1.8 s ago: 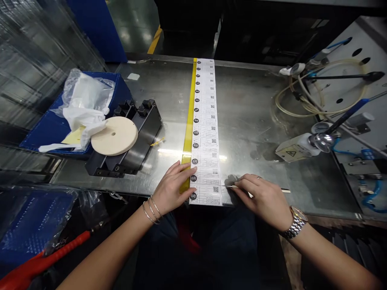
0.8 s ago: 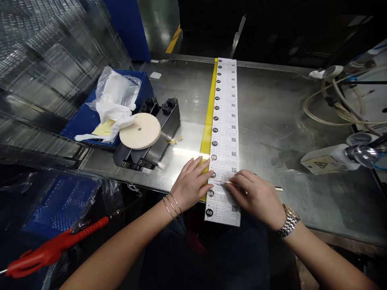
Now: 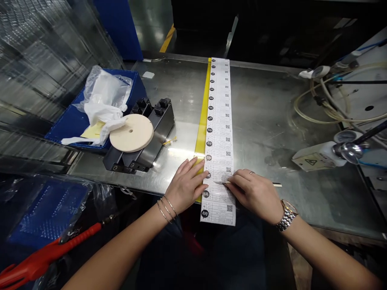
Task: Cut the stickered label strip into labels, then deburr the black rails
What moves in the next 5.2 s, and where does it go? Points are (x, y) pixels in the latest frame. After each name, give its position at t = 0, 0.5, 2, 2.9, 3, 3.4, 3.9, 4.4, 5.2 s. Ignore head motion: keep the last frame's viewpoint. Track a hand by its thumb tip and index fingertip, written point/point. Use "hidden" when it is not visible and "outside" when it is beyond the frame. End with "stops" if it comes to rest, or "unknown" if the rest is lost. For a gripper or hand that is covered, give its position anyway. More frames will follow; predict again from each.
slim metal craft knife: (248, 184) (268, 187) (236, 179) (266, 181) (267, 181) (268, 183) (243, 191) (235, 184) (261, 188)
right hand: (229, 183)/(232, 186) (248, 184)/(251, 188) (219, 178)/(223, 181) (246, 180)/(248, 183) (248, 180)/(250, 183) (252, 180)/(252, 183) (225, 189)/(226, 189) (215, 182)/(221, 188) (240, 186)/(244, 189)

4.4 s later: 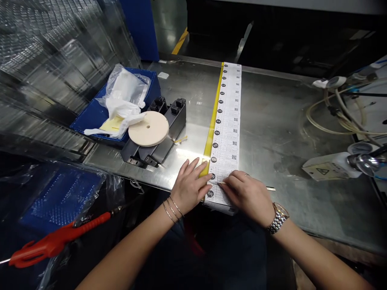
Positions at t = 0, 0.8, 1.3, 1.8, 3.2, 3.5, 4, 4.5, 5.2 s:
slim metal craft knife: (244, 186) (271, 192) (278, 194) (250, 192) (267, 194) (274, 196) (248, 191) (238, 186) (256, 190)
left hand: (210, 185)/(213, 176) (209, 184)/(212, 176) (210, 183)/(212, 175) (205, 195)/(208, 185) (207, 185)/(209, 175) (207, 185)/(209, 175) (203, 198)/(206, 191) (205, 184)/(208, 175) (205, 183)/(207, 174)
right hand: (224, 182)/(229, 188) (249, 188)/(252, 191) (257, 190)/(259, 194) (234, 190)/(233, 190) (246, 190)/(250, 196) (252, 191)/(254, 195) (235, 190)/(233, 190) (218, 183)/(223, 188) (235, 186)/(240, 192)

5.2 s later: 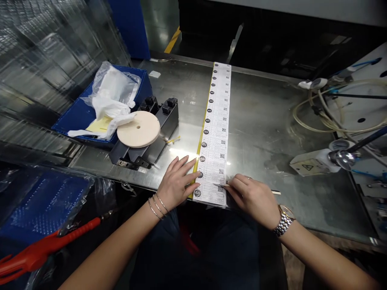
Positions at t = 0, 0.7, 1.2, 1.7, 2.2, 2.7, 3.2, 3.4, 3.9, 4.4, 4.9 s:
slim metal craft knife: (247, 188) (259, 192) (260, 193) (235, 188) (226, 182) (242, 186) (255, 189) (256, 189) (256, 190) (232, 185) (224, 180)
right hand: (227, 185)/(233, 190) (240, 189)/(243, 193) (242, 191)/(244, 194) (221, 187)/(221, 188) (208, 180)/(212, 185) (223, 184)/(226, 188) (237, 186)/(240, 191) (237, 187)/(240, 191) (238, 187)/(240, 191) (214, 183)/(217, 186) (205, 178)/(211, 183)

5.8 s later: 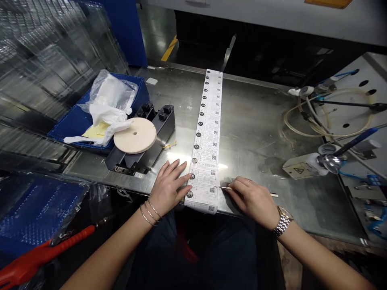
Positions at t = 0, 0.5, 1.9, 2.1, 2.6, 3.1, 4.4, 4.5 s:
slim metal craft knife: (246, 191) (249, 191) (219, 180) (222, 181) (243, 186) (247, 187) (217, 183) (217, 183)
right hand: (228, 188)/(233, 193) (230, 189)/(235, 194) (201, 178)/(206, 183) (205, 179)/(210, 185) (226, 183)/(230, 188) (230, 185)/(235, 190) (199, 182)/(205, 186) (199, 182)/(205, 187)

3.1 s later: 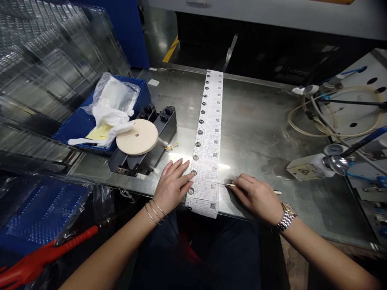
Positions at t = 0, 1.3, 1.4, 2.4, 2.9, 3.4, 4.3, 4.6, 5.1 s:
slim metal craft knife: (250, 188) (219, 184) (219, 185) (246, 191) (248, 191) (242, 192) (221, 188) (220, 188) (243, 193)
left hand: (191, 181)/(195, 175) (191, 185)/(192, 176) (190, 185)/(191, 176) (189, 185)/(191, 176) (189, 185)/(191, 176) (188, 197)/(191, 187) unknown
right hand: (232, 186)/(237, 192) (201, 183)/(207, 188) (201, 183)/(207, 188) (228, 188)/(234, 194) (230, 189)/(234, 194) (226, 190)/(229, 193) (202, 187)/(207, 191) (202, 186)/(207, 190) (224, 191)/(230, 195)

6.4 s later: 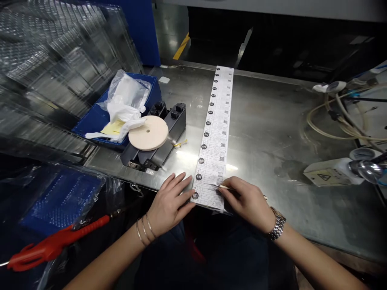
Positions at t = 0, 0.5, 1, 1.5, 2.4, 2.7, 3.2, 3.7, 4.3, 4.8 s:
slim metal craft knife: (238, 190) (228, 187) (232, 188) (255, 195) (236, 191) (227, 186) (229, 187) (253, 194) (246, 191) (226, 187)
left hand: (192, 202)/(196, 190) (195, 185)/(198, 175) (195, 185)/(197, 175) (195, 184)/(197, 174) (194, 188)/(196, 177) (196, 185)/(197, 174) (195, 185)/(196, 174) (195, 184)/(197, 174) (193, 194)/(195, 182) (195, 184)/(196, 174)
right hand: (223, 188)/(222, 190) (209, 185)/(213, 189) (213, 185)/(218, 191) (237, 192)/(241, 197) (218, 188)/(222, 192) (208, 184)/(213, 187) (210, 184)/(215, 189) (233, 190)/(238, 195) (230, 187)/(233, 193) (207, 184)/(212, 189)

